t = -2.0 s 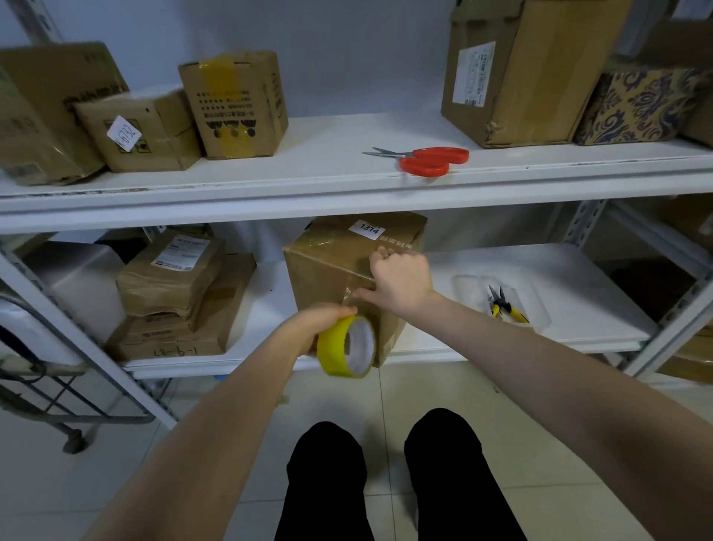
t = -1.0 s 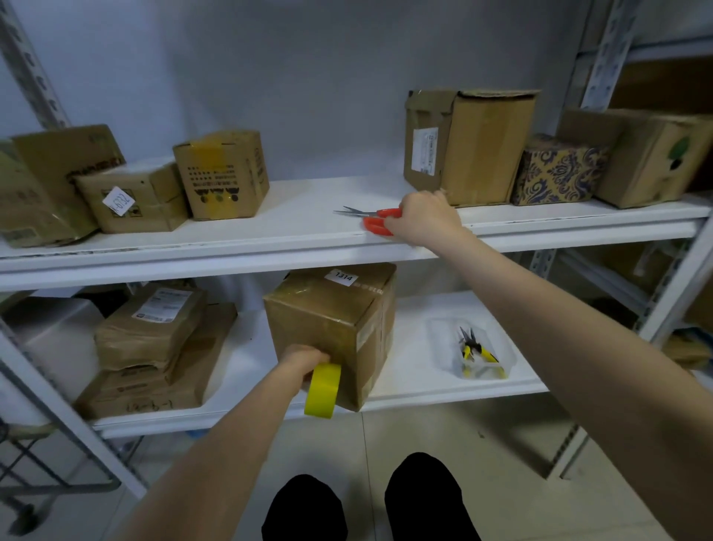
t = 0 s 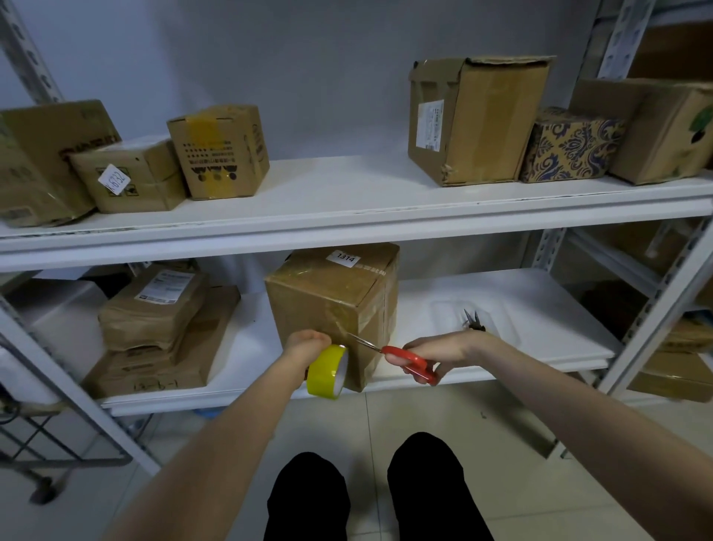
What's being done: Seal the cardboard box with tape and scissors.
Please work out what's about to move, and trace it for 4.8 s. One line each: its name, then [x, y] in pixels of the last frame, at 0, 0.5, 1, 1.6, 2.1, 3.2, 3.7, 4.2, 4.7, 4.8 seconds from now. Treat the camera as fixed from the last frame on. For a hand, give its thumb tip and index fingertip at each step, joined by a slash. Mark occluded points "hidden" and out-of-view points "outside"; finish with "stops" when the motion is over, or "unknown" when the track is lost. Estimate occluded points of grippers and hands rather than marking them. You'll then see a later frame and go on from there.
yellow tape roll: [328, 371] [330, 375] [309, 376] [305, 376] [303, 370] [305, 387] [309, 375] [327, 376] [323, 372] [320, 373]
red-handled scissors: [399, 358] [369, 348] [370, 350] [364, 250] [365, 196] [376, 195] stops
brown cardboard box labeled 1314: [335, 307] [335, 307] [335, 307] [335, 307] [335, 307] [335, 311] [335, 312] [340, 308] [349, 311] [351, 311]
left hand: [331, 342]/[330, 341] [332, 345]/[331, 345] [324, 342]/[312, 336] [316, 343]/[312, 337] [313, 333]/[312, 330] [314, 351]/[315, 349] [319, 342]/[320, 342] [342, 342]/[343, 343] [334, 338]/[335, 339] [331, 340]/[331, 340]
right hand: [381, 357]/[412, 368] [352, 347]/[382, 358] [351, 354]/[381, 356] [352, 262]/[375, 258] [351, 191]/[381, 189] [321, 325]/[330, 285] [324, 276]/[336, 285] [370, 277]/[387, 260] [391, 270]/[409, 260] [405, 273]/[418, 265]

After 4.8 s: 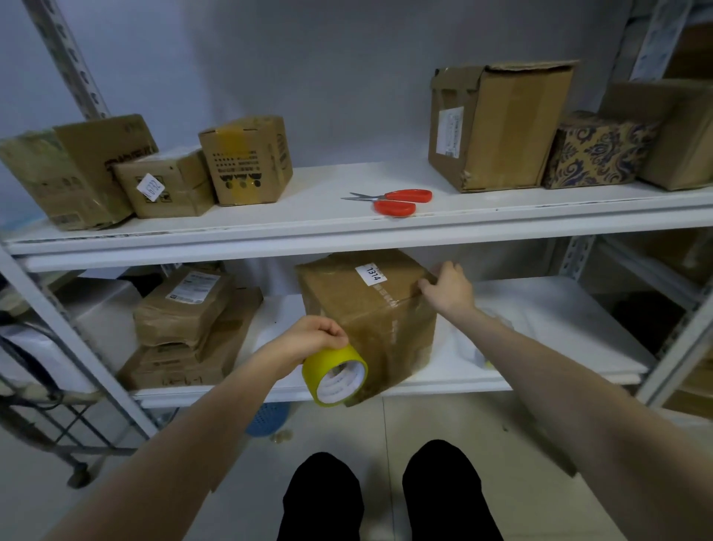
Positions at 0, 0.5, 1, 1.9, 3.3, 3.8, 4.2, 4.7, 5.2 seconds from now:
yellow tape roll: [335, 375] [329, 380] [335, 367] [367, 357] [378, 381] [380, 386] [382, 381] [381, 365] [376, 365]
left hand: [347, 343]/[347, 343] [342, 344]/[343, 344] [345, 332]/[346, 332] [370, 350]/[369, 317] [366, 319]/[356, 316] [377, 326]/[392, 315] [377, 325]/[391, 308] [374, 322]/[368, 323] [384, 342]/[366, 329]
right hand: [422, 279]/[436, 271] [410, 305]/[404, 296] [394, 304]/[395, 305] [383, 317]/[390, 332] [388, 297]/[404, 306] [393, 301]/[413, 263] [391, 330]/[384, 303] [381, 308]/[387, 278] [374, 319]/[377, 283]

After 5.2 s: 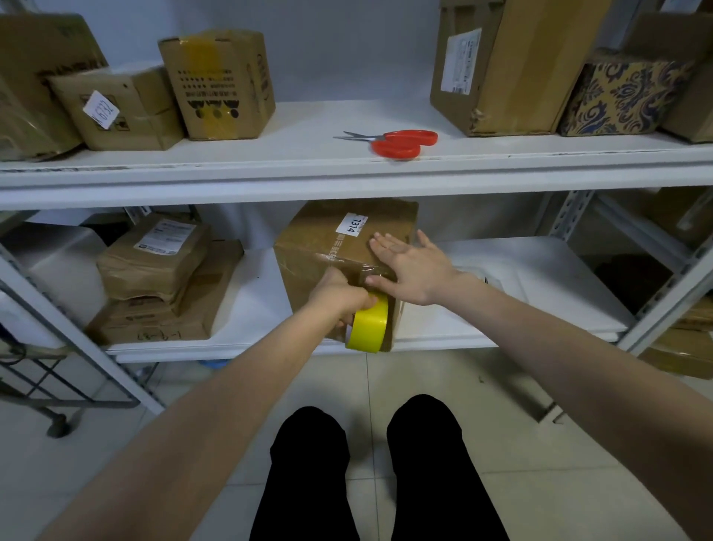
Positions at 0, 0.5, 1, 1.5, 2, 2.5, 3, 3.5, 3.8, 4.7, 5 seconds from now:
yellow tape roll: [368, 322] [369, 342] [372, 335] [367, 336] [369, 335] [369, 335] [368, 336] [368, 336] [368, 338] [365, 340] [355, 339]
red-handled scissors: [396, 143] [396, 143] [396, 143] [396, 143] [396, 143] [388, 143] [383, 185] [448, 314] [441, 320] [413, 312] [415, 312]
left hand: [377, 299]/[358, 285] [370, 309]/[363, 313] [375, 301]/[373, 306] [374, 304]/[368, 306] [369, 302]/[367, 301] [363, 307]/[365, 307] [371, 307]/[371, 305] [370, 310]/[370, 309] stops
right hand: [368, 275]/[371, 236] [360, 275]/[370, 242] [373, 291]/[371, 238] [374, 276]/[367, 238] [386, 201]/[375, 201] [375, 142]/[416, 141] [384, 191]/[399, 190] [429, 321]/[461, 329] [423, 323]/[452, 337] [395, 312]/[425, 326] [394, 315]/[426, 327]

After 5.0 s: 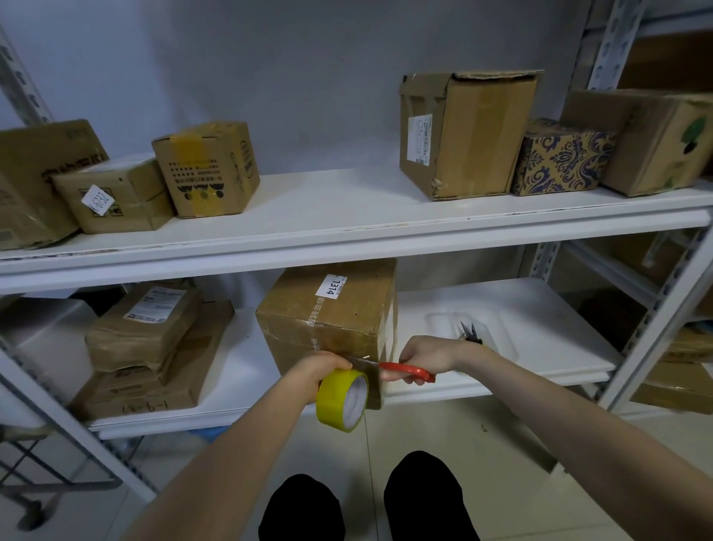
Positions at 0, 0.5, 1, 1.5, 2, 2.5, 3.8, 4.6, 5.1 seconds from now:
yellow tape roll: [342, 399] [330, 406] [327, 395] [327, 399] [321, 411] [292, 402] [315, 386] [316, 396] [326, 399]
red-handled scissors: [398, 368] [416, 363] [367, 203] [374, 211] stops
brown cardboard box labeled 1314: [331, 325] [331, 325] [331, 325] [331, 325] [331, 329] [332, 336] [351, 341] stops
left hand: [351, 369]/[354, 365] [343, 371]/[341, 372] [337, 361]/[339, 360] [334, 367]/[337, 363] [328, 377]/[329, 376] [308, 365]/[310, 363] [319, 352]/[321, 348] [326, 352]/[332, 356] [326, 382]/[330, 365]
right hand: [377, 373]/[409, 382] [397, 372]/[424, 378] [355, 206]/[390, 199] [339, 302]/[339, 297] [340, 347]/[353, 311] [310, 330]/[331, 327] [362, 327]/[361, 312] [325, 357]/[330, 361] [352, 356]/[352, 373]

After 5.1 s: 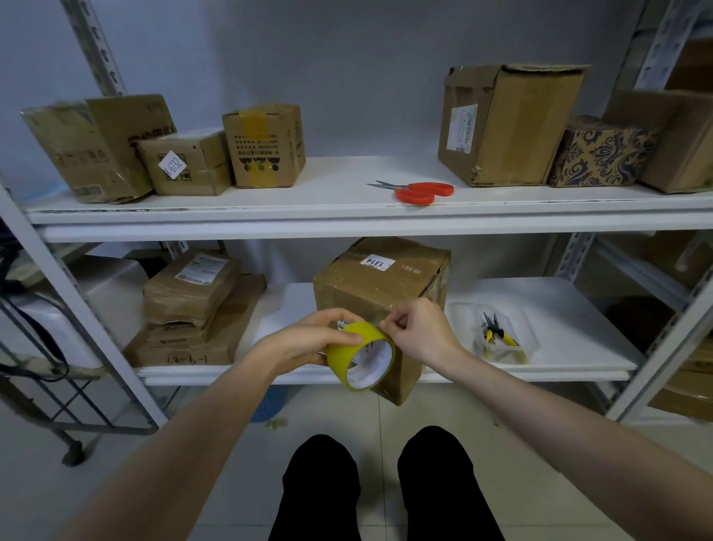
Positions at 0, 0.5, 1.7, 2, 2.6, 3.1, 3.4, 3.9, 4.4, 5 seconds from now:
yellow tape roll: [361, 356] [355, 352] [352, 348] [356, 349] [359, 351] [360, 353] [357, 350] [360, 370] [363, 362] [363, 364]
left hand: [363, 339]/[366, 327] [378, 320]/[361, 328] [370, 313]/[355, 316] [373, 315]/[344, 285] [378, 301]/[375, 287] [376, 302]/[374, 288] [366, 316]/[356, 323] [367, 325]/[355, 334] [372, 327]/[368, 330] [377, 326]/[366, 328]
right hand: [386, 321]/[385, 335] [401, 289]/[404, 299] [391, 275]/[392, 281] [389, 273]/[402, 271] [393, 283]/[386, 279] [384, 302]/[395, 287] [378, 306]/[395, 291] [372, 305]/[393, 288] [370, 316]/[396, 293] [379, 325]/[400, 292]

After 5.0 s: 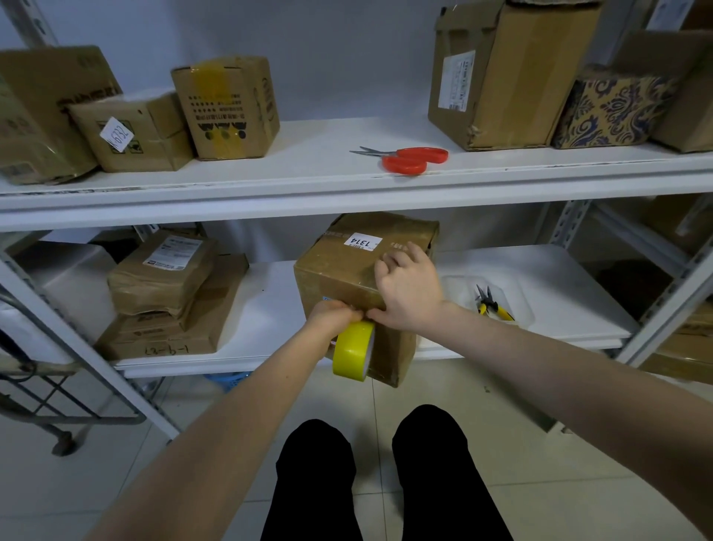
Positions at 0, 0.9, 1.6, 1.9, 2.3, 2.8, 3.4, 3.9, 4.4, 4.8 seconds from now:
yellow tape roll: [353, 350] [358, 350] [357, 348] [359, 348] [359, 352] [353, 347] [342, 346] [332, 342] [336, 344] [337, 346]
red-handled scissors: [405, 158] [402, 149] [393, 170] [415, 282] [441, 342] [412, 336] [400, 338] [410, 339] [418, 208] [387, 154]
right hand: [368, 309]/[390, 272] [415, 161]/[414, 156] [381, 174]/[412, 181] [395, 290]/[418, 303] [418, 337]/[451, 363] [389, 327]/[416, 353] [377, 330]/[408, 350] [387, 333]/[423, 355] [399, 220]/[412, 225] [375, 151]/[403, 152]

